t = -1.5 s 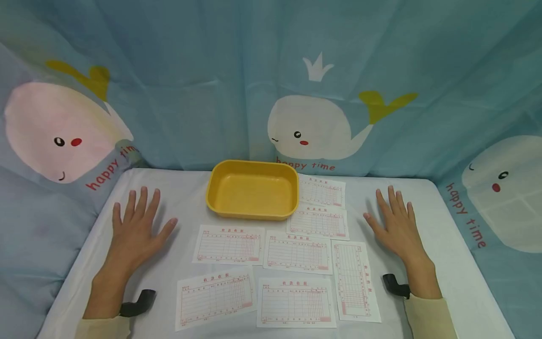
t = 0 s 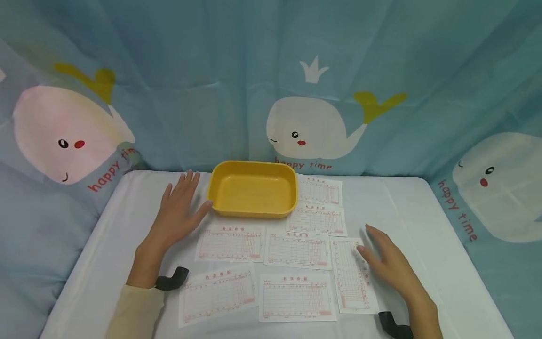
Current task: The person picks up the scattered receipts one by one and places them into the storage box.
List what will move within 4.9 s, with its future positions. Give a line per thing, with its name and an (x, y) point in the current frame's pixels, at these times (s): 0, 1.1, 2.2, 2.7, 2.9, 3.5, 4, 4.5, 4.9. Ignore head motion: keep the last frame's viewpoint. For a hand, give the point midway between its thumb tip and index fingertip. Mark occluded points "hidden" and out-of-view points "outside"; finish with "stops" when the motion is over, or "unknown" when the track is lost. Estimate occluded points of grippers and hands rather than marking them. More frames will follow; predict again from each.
white receipt with red print: (353, 275) (353, 275) (353, 275) (352, 276) (355, 276) (378, 288) (386, 297) (389, 283) (360, 247)
right hand: (359, 238) (359, 261) (364, 304) (373, 304) (381, 302) (403, 302) (417, 310) (416, 291) (386, 254)

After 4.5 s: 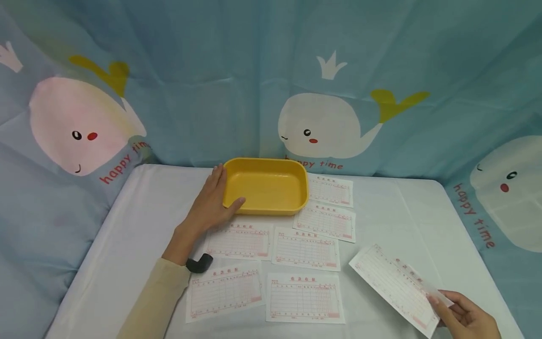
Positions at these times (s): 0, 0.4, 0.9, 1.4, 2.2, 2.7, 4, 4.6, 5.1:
white receipt with red print: (400, 288) (371, 250) (342, 220) (312, 199) (277, 182) (264, 185) (259, 194) stops
right hand: (428, 297) (398, 258) (366, 226) (333, 202) (295, 176) (279, 173) (281, 162) (306, 171) (324, 189)

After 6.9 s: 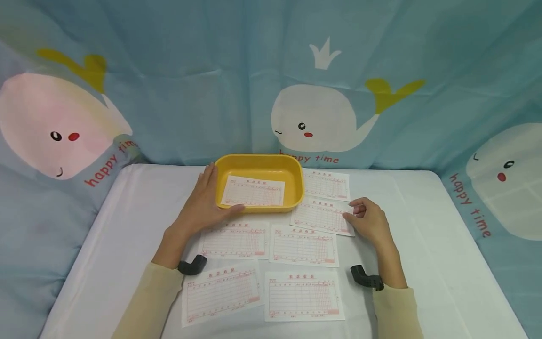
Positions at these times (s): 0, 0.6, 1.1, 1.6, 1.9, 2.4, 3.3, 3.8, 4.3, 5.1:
white receipt with red print: (323, 217) (322, 216) (325, 220) (324, 221) (323, 220) (325, 229) (316, 215) (297, 193) (273, 180) (257, 185)
right hand: (345, 211) (345, 210) (347, 213) (346, 220) (347, 219) (347, 225) (340, 204) (320, 185) (294, 170) (272, 170)

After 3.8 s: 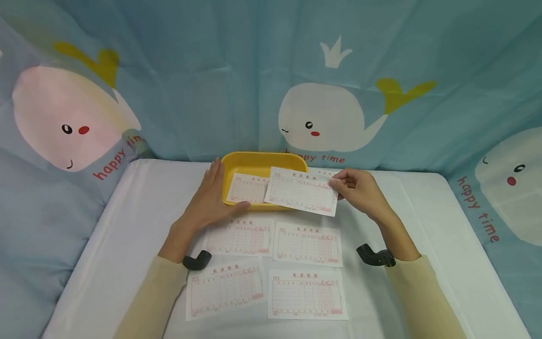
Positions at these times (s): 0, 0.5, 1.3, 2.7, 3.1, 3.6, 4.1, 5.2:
white receipt with red print: (302, 191) (278, 178) (262, 182) (257, 188) stops
right hand: (326, 185) (300, 169) (277, 168) (277, 162) (290, 168) (316, 203) (325, 230) (324, 241)

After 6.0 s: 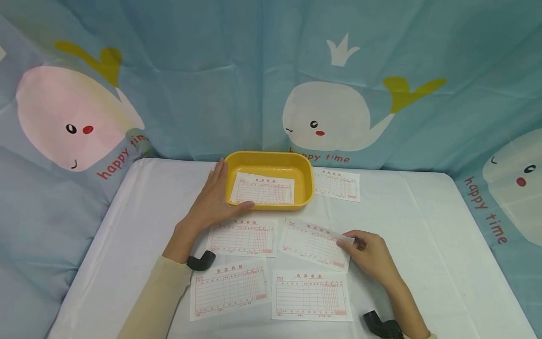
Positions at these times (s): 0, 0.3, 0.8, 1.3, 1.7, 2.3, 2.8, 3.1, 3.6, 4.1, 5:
white receipt with red print: (316, 245) (319, 241) (315, 227) (305, 200) (284, 181) (267, 179) (262, 180) (262, 178) (263, 188) stops
right hand: (335, 243) (339, 240) (337, 227) (328, 201) (305, 180) (279, 169) (271, 165) (271, 163) (272, 157) (280, 185) (319, 269)

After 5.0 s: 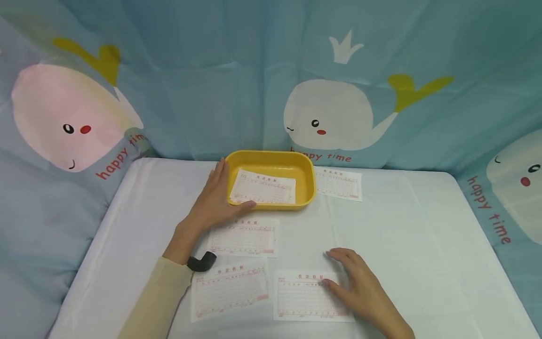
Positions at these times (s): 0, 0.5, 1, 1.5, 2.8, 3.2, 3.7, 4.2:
white receipt with red print: (313, 296) (313, 296) (313, 296) (312, 295) (316, 300) (318, 299) (322, 293) (324, 255)
right hand: (321, 270) (329, 283) (333, 287) (328, 290) (337, 291) (343, 292) (350, 283) (352, 252)

